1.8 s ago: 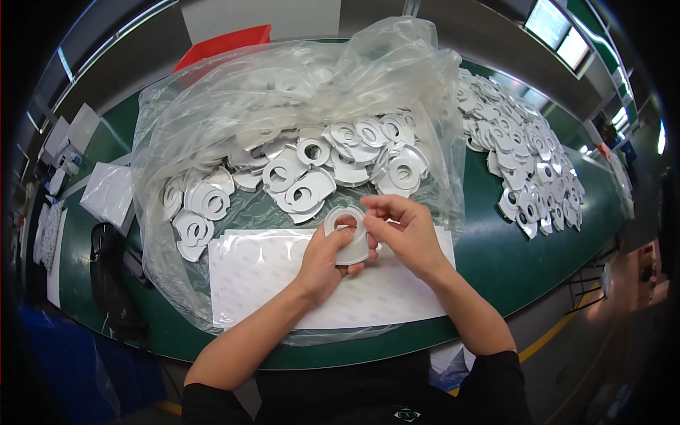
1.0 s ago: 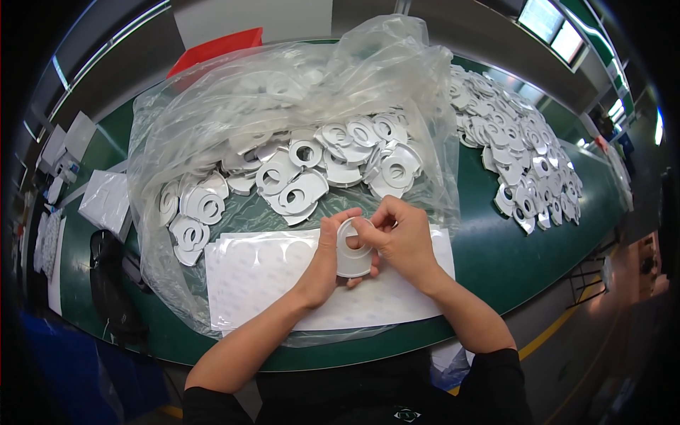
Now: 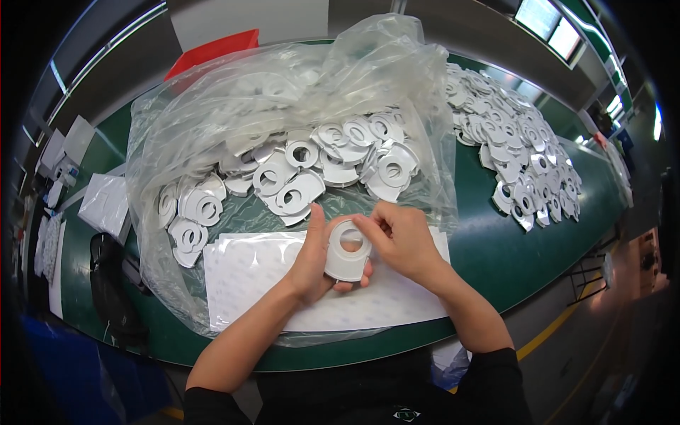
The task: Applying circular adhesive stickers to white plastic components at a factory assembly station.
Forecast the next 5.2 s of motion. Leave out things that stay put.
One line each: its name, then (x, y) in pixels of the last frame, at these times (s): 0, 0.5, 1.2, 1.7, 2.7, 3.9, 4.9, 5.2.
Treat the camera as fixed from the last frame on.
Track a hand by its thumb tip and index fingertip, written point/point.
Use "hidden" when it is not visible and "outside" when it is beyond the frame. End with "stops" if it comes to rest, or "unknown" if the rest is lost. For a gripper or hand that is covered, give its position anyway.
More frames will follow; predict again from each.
white plastic component: (300, 192) (300, 192) (301, 191) (306, 218) (334, 229) stops
clear ring sticker: hidden hidden hidden hidden (361, 203) (336, 222) stops
left hand: (307, 201)/(364, 222) (316, 204)/(368, 221) (298, 216)/(293, 207) (299, 196)/(314, 200) (297, 202)/(347, 214) (305, 205)/(352, 224) (332, 214)/(353, 228) (337, 227)/(349, 229)
right hand: (360, 222)/(377, 231) (369, 229)/(370, 234) (372, 254)/(373, 240) (371, 262)/(370, 237) (381, 202)/(391, 198) (356, 221)/(367, 214) (354, 221)/(363, 217) (356, 227)/(360, 216)

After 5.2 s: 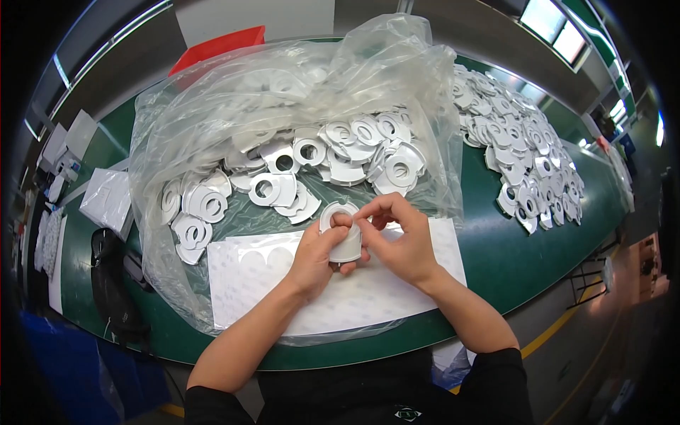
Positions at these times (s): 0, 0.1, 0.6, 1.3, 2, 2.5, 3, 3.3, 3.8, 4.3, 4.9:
white plastic component: (341, 232) (342, 231) (349, 237) (358, 247) (355, 247) (353, 246) hidden hidden hidden hidden hidden
white plastic component: (272, 190) (272, 190) (272, 190) (272, 190) (272, 190) (272, 190) (275, 189) (276, 183) (326, 221) (334, 221) (342, 230)
clear ring sticker: (341, 220) (342, 221) (349, 226) (358, 235) (358, 235) (356, 235) hidden hidden hidden hidden hidden
clear ring sticker: hidden hidden hidden hidden hidden hidden hidden hidden hidden (355, 303) (342, 219)
left hand: (344, 225)/(356, 228) (345, 226)/(357, 225) (353, 230)/(361, 226) (358, 229)/(371, 230) (312, 202)/(367, 235) (320, 204)/(370, 233) (258, 207)/(266, 187) (268, 201)/(265, 189) (284, 192)/(325, 205) (305, 200)/(346, 204) (309, 201)/(358, 217)
right hand: (363, 226)/(368, 215) (371, 227)/(368, 213) (371, 217)/(364, 211) (363, 223)/(378, 225) (375, 232)/(381, 227) (371, 224)/(376, 224) (471, 157)/(466, 143) (360, 287)/(358, 267) (358, 296)/(355, 271) (368, 306)/(368, 296) (359, 219)/(365, 209)

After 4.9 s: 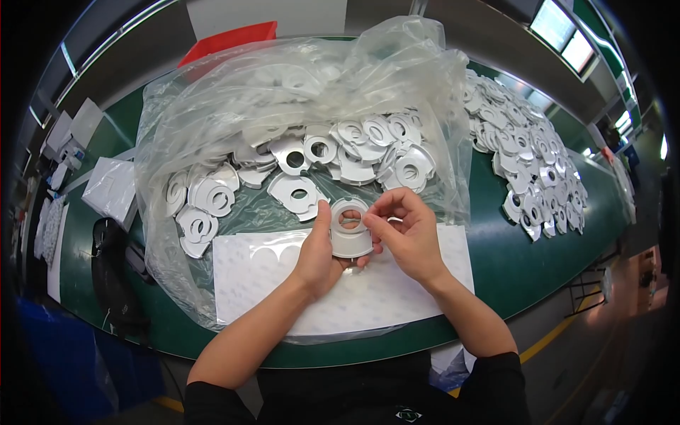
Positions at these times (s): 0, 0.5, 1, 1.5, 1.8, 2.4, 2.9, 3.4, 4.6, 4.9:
white plastic component: (351, 228) (351, 228) (351, 229) (351, 229) (358, 233) (365, 242) (364, 238) (363, 239) hidden hidden
white plastic component: (292, 191) (292, 191) (292, 191) (292, 191) (292, 191) (292, 191) (292, 191) (292, 191) (349, 223) (349, 223)
clear ring sticker: (352, 218) (351, 219) (349, 217) (350, 218) (358, 223) (367, 231) (366, 227) (366, 228) hidden hidden
left hand: (318, 199)/(367, 216) (318, 198)/(367, 219) (351, 216)/(365, 222) (356, 222)/(362, 211) (363, 225)/(369, 213) (348, 212)/(369, 206) (321, 196)/(363, 200) (338, 197)/(373, 205) (330, 201)/(356, 211) (323, 201)/(358, 212)
right hand: (368, 219)/(375, 209) (368, 219)/(375, 213) (366, 224)/(373, 216) (383, 217)/(384, 196) (378, 218)/(370, 210) (374, 217)/(386, 225) (369, 237)/(393, 226) (384, 213)/(389, 217) (368, 311)/(369, 298) (366, 314)/(370, 305)

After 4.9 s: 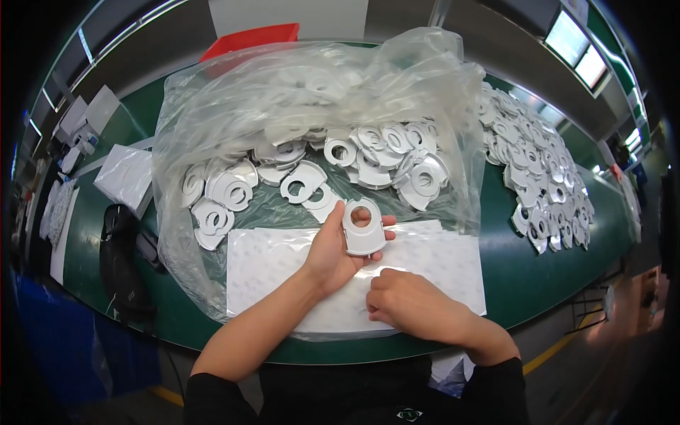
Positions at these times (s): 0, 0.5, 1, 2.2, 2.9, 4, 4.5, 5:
white plastic component: (363, 226) (365, 229) (366, 232) (365, 232) (366, 232) (372, 240) (378, 243) (378, 245)
clear ring sticker: hidden (404, 211) (368, 224) (366, 223) (367, 222) (371, 231) (378, 240) (377, 235)
left hand: (339, 203)/(373, 215) (335, 201)/(377, 215) (340, 202)/(382, 225) (339, 202)/(381, 226) (351, 206)/(379, 227) (378, 234)/(385, 228) (402, 268)/(385, 216) (384, 240)/(384, 210)
right hand: (375, 316)/(379, 307) (419, 228)/(418, 229) (384, 227)/(384, 230) (383, 226)/(382, 229) (381, 227)/(383, 229) (389, 224)/(389, 227) (381, 226)/(400, 238) (386, 244)/(406, 236)

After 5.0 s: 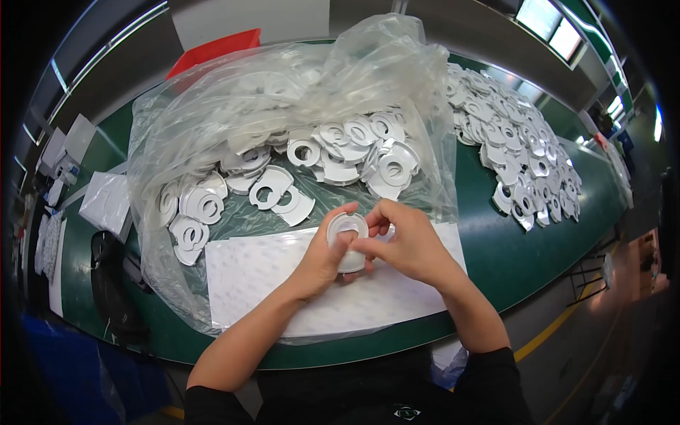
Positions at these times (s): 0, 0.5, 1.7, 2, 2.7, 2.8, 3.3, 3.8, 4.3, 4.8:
white plastic component: (271, 188) (271, 188) (271, 185) (274, 184) (280, 212) (294, 220) (299, 225) (302, 225) (317, 245) (315, 243)
left hand: (348, 237)/(354, 206) (298, 201)/(357, 211) (270, 197)/(267, 190) (272, 207)/(266, 200) (242, 184)/(282, 198) (262, 193)/(293, 210) (270, 201)/(308, 207) (271, 204)/(306, 203) (286, 215)/(337, 222) (280, 211)/(331, 225)
right hand: (357, 240)/(378, 230) (359, 218)/(374, 228) outside outside (365, 295)/(361, 281) (351, 301)/(352, 285) (353, 256)/(356, 234) (356, 271)/(362, 262) (364, 207)/(362, 216) (365, 200)/(356, 202)

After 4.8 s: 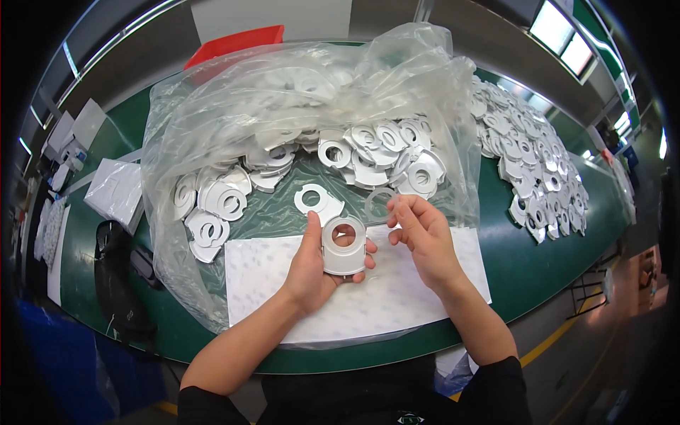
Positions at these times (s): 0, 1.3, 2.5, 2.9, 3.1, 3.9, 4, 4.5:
white plastic component: (344, 245) (342, 246) (340, 246) (341, 246) (344, 248) (357, 262) stops
clear ring sticker: (381, 205) (343, 236) (341, 237) (341, 237) (344, 237) (361, 250) stops
left hand: (309, 211)/(361, 229) (308, 215)/(360, 233) (304, 214)/(358, 236) (302, 216)/(354, 238) (305, 214)/(359, 237) (323, 215)/(380, 255) (322, 214)/(377, 255) (324, 212)/(366, 262)
right hand: (399, 206)/(387, 207) (361, 239)/(361, 242) (359, 241)/(358, 242) (362, 241)/(368, 232) (365, 235)/(366, 227) (358, 243)/(389, 246) (358, 249)/(390, 247) (375, 248)/(384, 246)

